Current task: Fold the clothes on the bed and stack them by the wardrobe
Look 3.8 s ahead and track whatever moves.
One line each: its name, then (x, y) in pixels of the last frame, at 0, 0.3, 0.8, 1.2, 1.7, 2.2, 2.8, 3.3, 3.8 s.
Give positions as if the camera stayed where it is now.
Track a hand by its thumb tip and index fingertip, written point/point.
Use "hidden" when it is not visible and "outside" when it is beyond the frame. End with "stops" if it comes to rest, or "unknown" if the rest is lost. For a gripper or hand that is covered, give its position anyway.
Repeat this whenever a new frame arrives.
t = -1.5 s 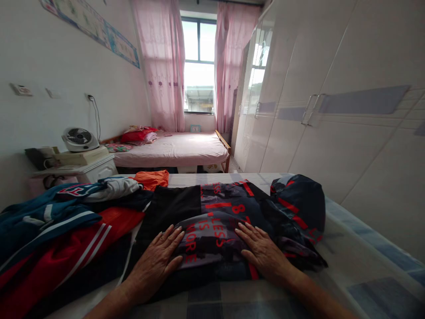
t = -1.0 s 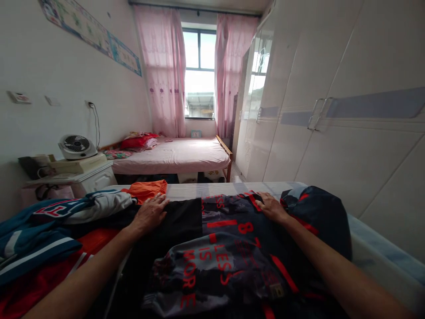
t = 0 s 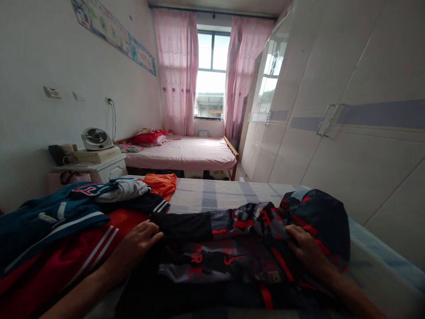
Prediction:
black hooded jacket with red print: (229, 253) (230, 253) (236, 239) (236, 242) (233, 246) (237, 244) (237, 247) (242, 250) (234, 248)
left hand: (149, 237)/(164, 235) (146, 243)/(162, 242) (201, 242)/(198, 223) (200, 244)/(198, 226) (198, 242)/(198, 228) (233, 204)/(227, 204) (183, 248)/(180, 232) (204, 234)/(217, 224) (176, 228)/(177, 225)
right hand: (288, 236)/(281, 230) (294, 242)/(283, 235) (263, 205)/(267, 211) (272, 200)/(265, 197) (262, 235)/(253, 236) (288, 245)/(267, 228) (282, 226)/(273, 223) (284, 229)/(276, 226) (272, 210)/(272, 216)

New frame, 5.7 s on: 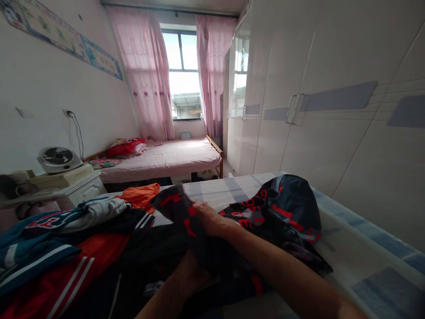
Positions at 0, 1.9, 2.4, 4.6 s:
black hooded jacket with red print: (229, 237) (228, 245) (221, 254) (176, 267)
left hand: (213, 238)/(223, 239) (208, 262)/(214, 239) (213, 259)/(213, 239) unknown

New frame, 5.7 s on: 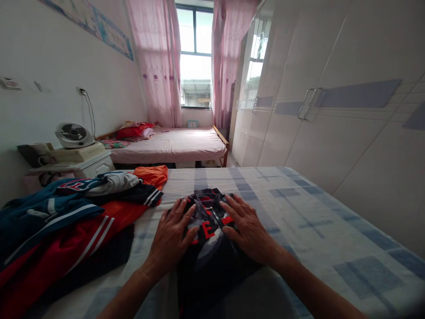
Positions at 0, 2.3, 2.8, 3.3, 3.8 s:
black hooded jacket with red print: (211, 239) (274, 184) stops
teal varsity jacket with grey sleeves: (56, 208) (56, 208) (37, 213) (37, 216) (99, 196)
left hand: (193, 225)/(192, 207) (179, 228)/(180, 216) (29, 206)/(26, 211) (49, 191)/(35, 195) (148, 196)/(153, 198)

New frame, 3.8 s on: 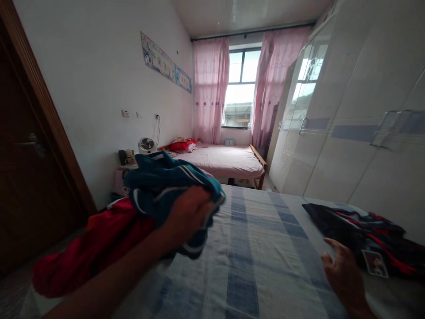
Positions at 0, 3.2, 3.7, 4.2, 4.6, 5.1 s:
teal varsity jacket with grey sleeves: (174, 197) (304, 269) (239, 234) (233, 237) (237, 237) (243, 227)
left hand: (208, 205)/(209, 208) (188, 229)/(189, 211) (203, 185)/(200, 178) (184, 247)/(193, 236) (192, 245)/(197, 233) (210, 217)/(210, 206)

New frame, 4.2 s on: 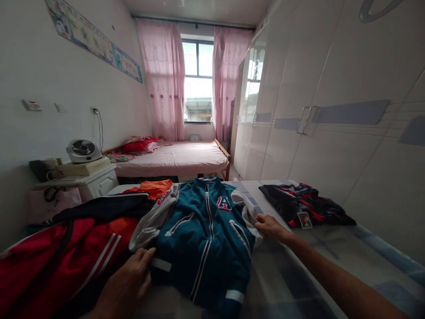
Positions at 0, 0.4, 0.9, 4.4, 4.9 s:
teal varsity jacket with grey sleeves: (203, 235) (205, 235) (210, 224) (207, 232) (215, 160)
left hand: (144, 269)/(156, 250) (155, 262)/(161, 246) (171, 225)/(171, 212) unknown
right hand: (254, 223)/(255, 224) (257, 220)/(257, 213) (251, 262)/(242, 237) (221, 161)/(220, 166) (293, 117)/(285, 118)

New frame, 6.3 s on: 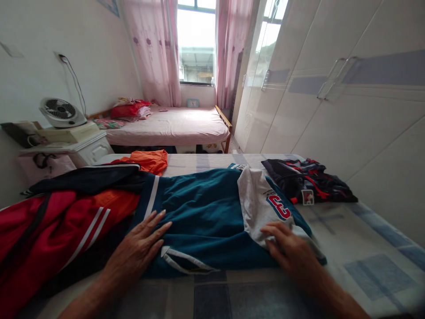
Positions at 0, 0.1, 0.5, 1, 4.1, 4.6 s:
teal varsity jacket with grey sleeves: (216, 220) (216, 220) (216, 219) (210, 216) stops
left hand: (159, 241)/(169, 224) (162, 238)/(170, 227) (201, 192)/(206, 189) (253, 170)/(248, 170) (172, 222)/(166, 214) (170, 225)/(166, 215)
right hand: (272, 239)/(263, 234) (264, 237)/(257, 235) stops

